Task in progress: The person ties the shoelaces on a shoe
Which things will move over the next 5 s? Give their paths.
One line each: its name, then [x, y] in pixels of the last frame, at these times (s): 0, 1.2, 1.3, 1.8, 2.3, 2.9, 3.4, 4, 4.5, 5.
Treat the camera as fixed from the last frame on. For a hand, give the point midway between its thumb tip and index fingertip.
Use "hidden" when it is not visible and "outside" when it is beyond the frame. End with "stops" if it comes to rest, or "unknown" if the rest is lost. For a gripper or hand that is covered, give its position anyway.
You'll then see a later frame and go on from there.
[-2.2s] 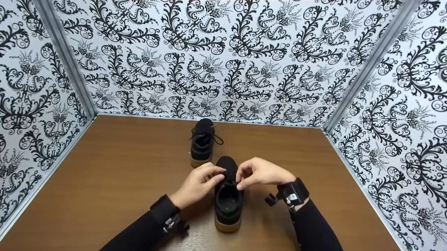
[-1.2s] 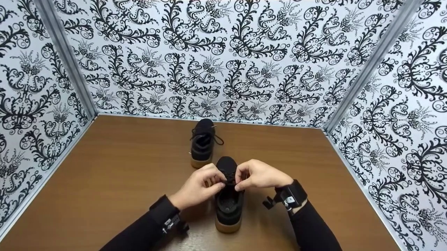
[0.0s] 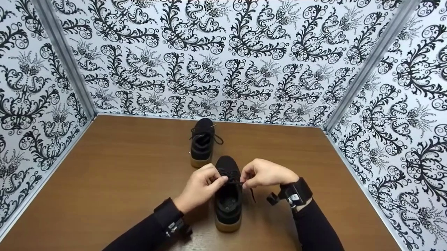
right hand: [244, 189] [244, 185] [244, 184] [243, 182] [248, 182] [240, 175] [237, 176] stops

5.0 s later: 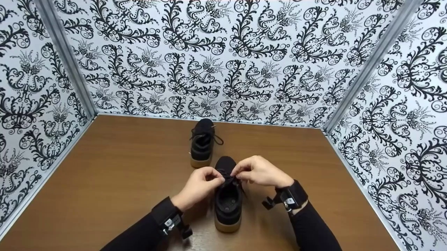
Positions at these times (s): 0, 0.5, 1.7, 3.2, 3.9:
right hand: [236, 178] [235, 178] [244, 183] [234, 180] [236, 174]

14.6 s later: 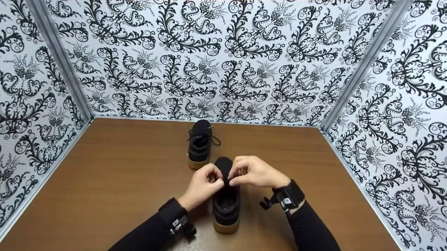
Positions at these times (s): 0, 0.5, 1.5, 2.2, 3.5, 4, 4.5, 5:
right hand: [230, 184] [235, 180] [240, 176] [239, 176] [239, 178] [239, 177] [237, 178] [236, 180]

